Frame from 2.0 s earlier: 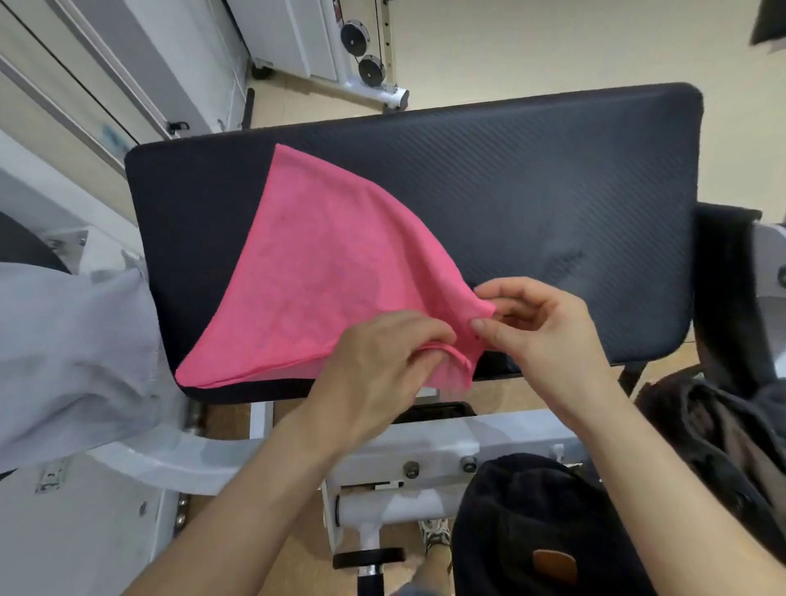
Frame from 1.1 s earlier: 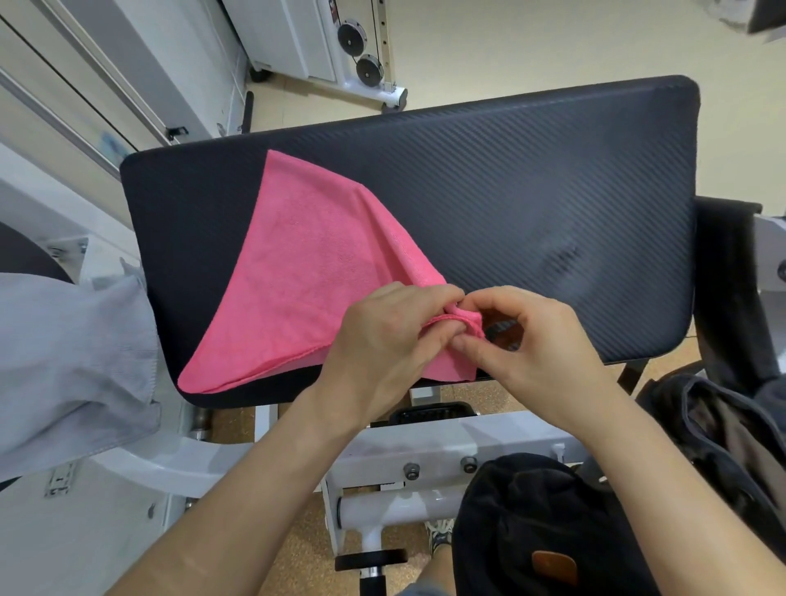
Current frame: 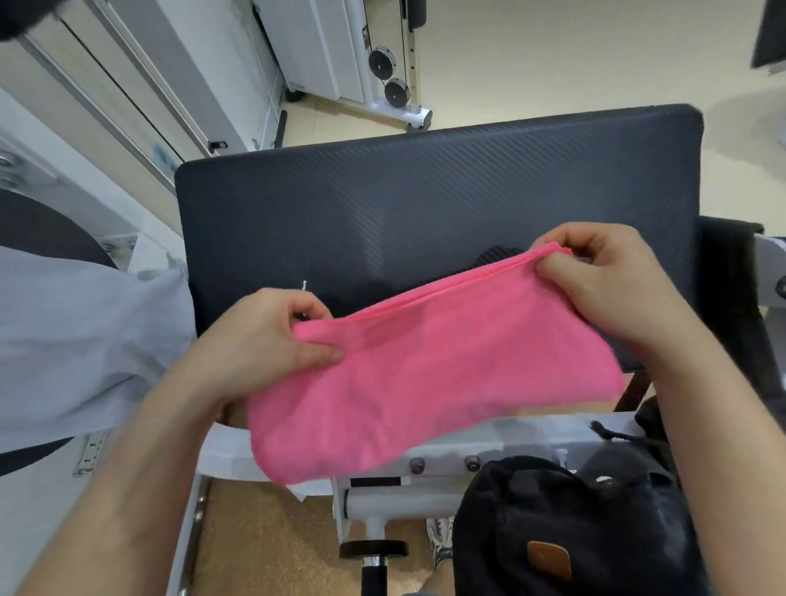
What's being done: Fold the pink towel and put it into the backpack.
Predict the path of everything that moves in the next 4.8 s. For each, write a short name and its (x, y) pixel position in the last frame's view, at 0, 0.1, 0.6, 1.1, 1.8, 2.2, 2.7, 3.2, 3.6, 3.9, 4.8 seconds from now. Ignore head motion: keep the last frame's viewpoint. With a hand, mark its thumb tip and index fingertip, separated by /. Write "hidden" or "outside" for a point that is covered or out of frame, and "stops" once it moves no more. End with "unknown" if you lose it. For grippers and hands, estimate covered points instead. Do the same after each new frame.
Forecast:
pink towel: (442, 362) (423, 338) (418, 323) (416, 318) (397, 242) (399, 249) (400, 272) (405, 269) (451, 213) (472, 261) (476, 333)
left hand: (344, 355)/(333, 338) (340, 324)/(334, 308) (308, 309)/(312, 304) (295, 296)/(296, 294) (285, 299)/(277, 303) (286, 300)/(289, 310) (300, 304)/(298, 310) (307, 267)/(302, 265) (485, 278)/(499, 228) (445, 240)/(457, 193) (450, 293)/(447, 279)
right hand: (540, 261)/(523, 268) (528, 265)/(513, 267) (520, 254)/(518, 245) (514, 255)/(523, 255) (497, 274)/(513, 276) (514, 277)/(513, 289) (480, 271)/(490, 252) (352, 282)/(345, 236) (462, 238)/(448, 235) (506, 257)/(492, 256) (484, 293)/(482, 282)

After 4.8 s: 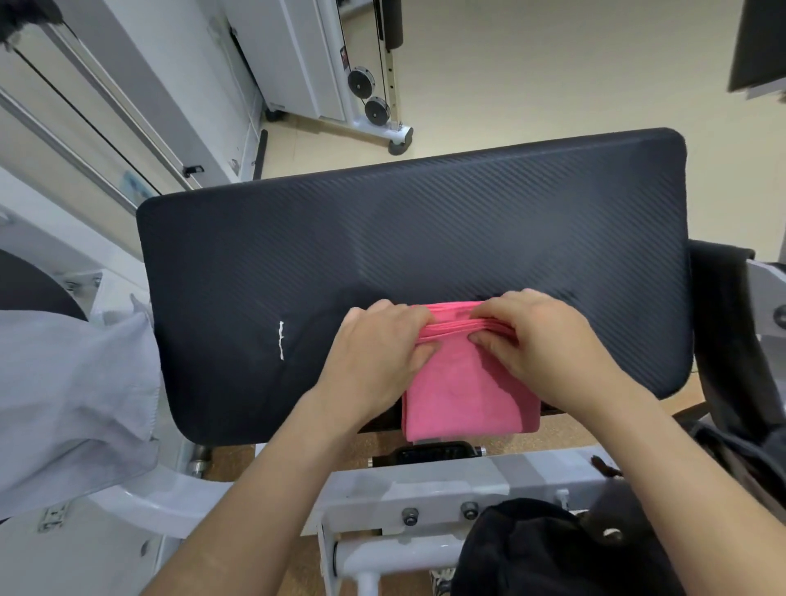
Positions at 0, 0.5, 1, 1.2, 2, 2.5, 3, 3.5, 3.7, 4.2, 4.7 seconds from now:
pink towel: (467, 375) (466, 369) (458, 355) (432, 227) (416, 348) (414, 333) (416, 329) (444, 395) (443, 399) (497, 547) outside
left hand: (437, 333)/(433, 317) (427, 325)/(418, 295) (422, 333)/(424, 324) (387, 246)/(387, 215) (398, 406)/(396, 367) (375, 331)/(373, 323) (379, 318)/(362, 311) (430, 403)/(415, 343) (448, 446)/(432, 401) (529, 565)/(519, 510) outside
right hand: (473, 332)/(471, 319) (484, 331)/(481, 289) (475, 323)/(486, 302) (482, 220)/(470, 189) (463, 389)/(441, 369) (442, 329)/(441, 314) (441, 315)/(448, 296) (462, 362)/(435, 369) (475, 334)/(455, 396) (533, 589)/(504, 533) outside

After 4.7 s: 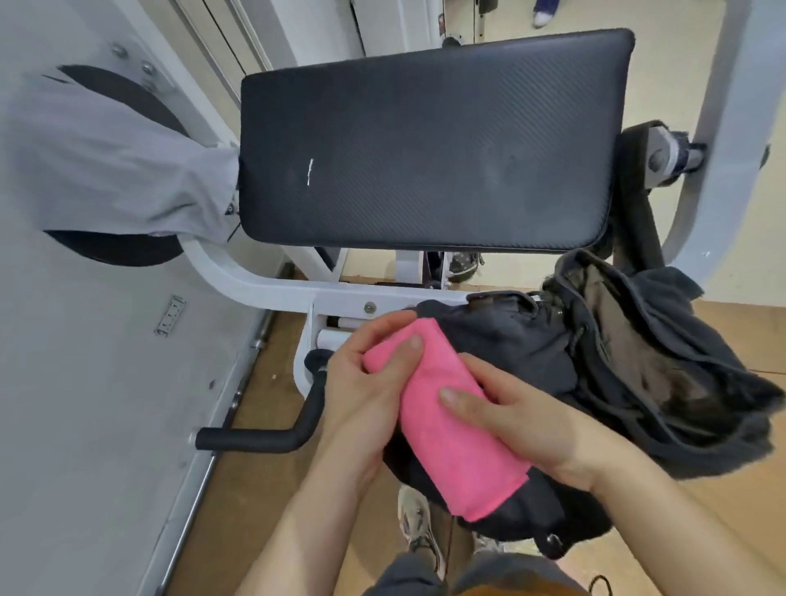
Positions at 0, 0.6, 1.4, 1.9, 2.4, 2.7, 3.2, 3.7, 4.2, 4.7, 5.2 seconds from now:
pink towel: (445, 420) (580, 466) outside outside outside outside outside outside outside outside hidden
black backpack: (589, 393) (561, 423) (607, 399) outside outside outside outside outside outside (757, 338) outside
left hand: (420, 339)/(419, 320) (479, 479)/(472, 443) (632, 385)/(595, 374) (676, 330)/(683, 364) outside outside outside outside outside outside/(737, 453) (758, 313)/(706, 321)
right hand: (442, 395)/(421, 373) (580, 429)/(558, 399) (719, 306)/(696, 296) (752, 353)/(695, 362) outside outside outside/(726, 221) (755, 322)/(738, 321) (663, 284)/(639, 299) (624, 308)/(607, 310) (702, 292)/(678, 312)

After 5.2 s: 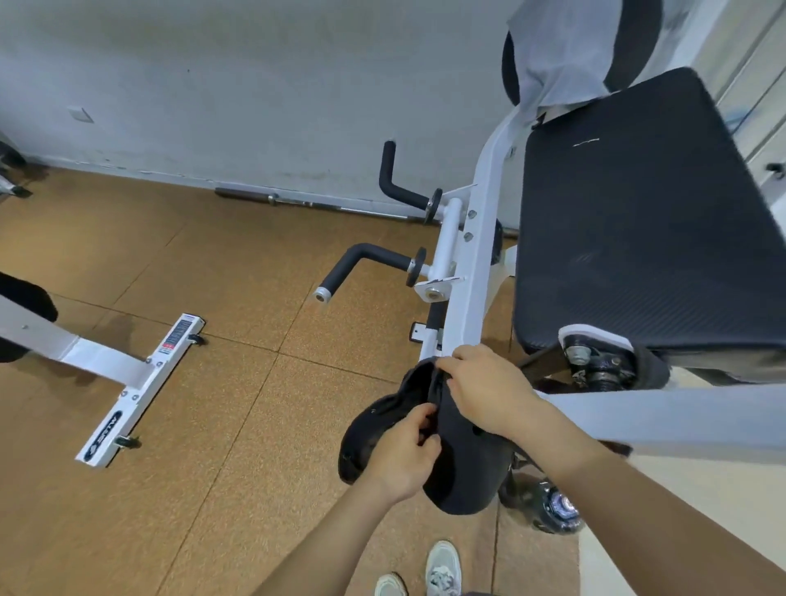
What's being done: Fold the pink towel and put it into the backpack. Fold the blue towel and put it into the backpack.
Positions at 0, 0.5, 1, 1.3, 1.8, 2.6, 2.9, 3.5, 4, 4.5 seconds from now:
left hand: (437, 430)/(437, 400) (528, 414)/(561, 421) unknown
right hand: (452, 374)/(441, 365) (636, 377)/(606, 371) unknown

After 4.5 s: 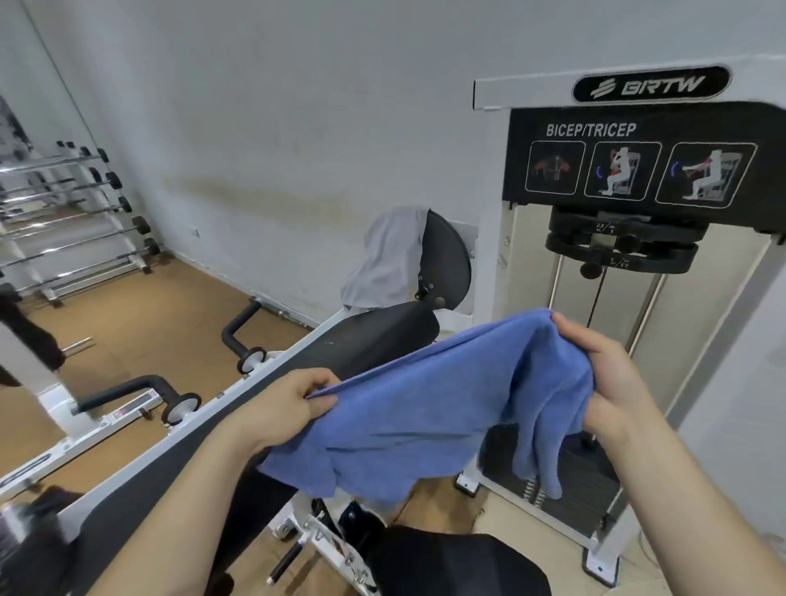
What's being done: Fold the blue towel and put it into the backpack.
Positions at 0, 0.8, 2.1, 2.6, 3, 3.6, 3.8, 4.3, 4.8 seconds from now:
blue towel: (436, 406) (227, 245) (273, 406) (331, 388) (336, 367) (334, 360) (339, 368) (343, 377) (323, 406)
left hand: (337, 400)/(342, 409) (130, 229)/(136, 231) (272, 345)/(284, 355) (337, 318)/(330, 320) (313, 320)/(329, 316) (315, 311)/(323, 305) (315, 325)/(330, 321) (329, 318)/(331, 312) (212, 411)/(217, 411)
right hand: (542, 313)/(519, 320) (318, 172)/(305, 169) (374, 327)/(367, 324) (373, 312)/(386, 314) (404, 303)/(390, 299) (403, 298)/(397, 278) (403, 311)/(406, 296) (405, 305)/(411, 296) (211, 393)/(210, 392)

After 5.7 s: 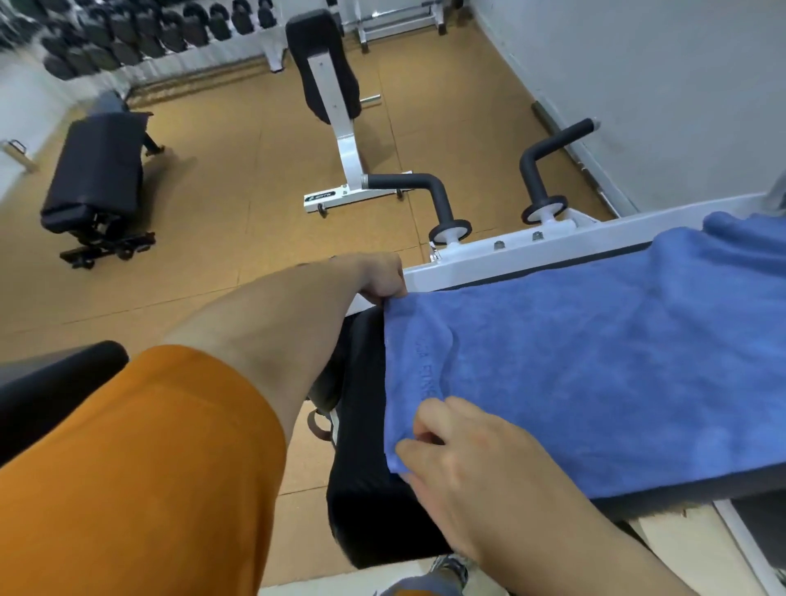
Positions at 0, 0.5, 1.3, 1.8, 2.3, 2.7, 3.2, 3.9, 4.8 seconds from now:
blue towel: (589, 362) (564, 362) (620, 324) (718, 305) (731, 329) (735, 324) (735, 324) (724, 316) outside
left hand: (396, 294)/(395, 299) (378, 303)/(375, 300) (474, 223)/(470, 229) (632, 153)/(638, 166) (721, 194)/(715, 206) (713, 201)/(707, 212) (718, 206)/(712, 207) (721, 214)/(736, 201) (687, 72)/(733, 42)
right hand: (417, 488)/(430, 491) (338, 539)/(339, 451) (632, 329)/(628, 304) outside outside outside outside outside outside

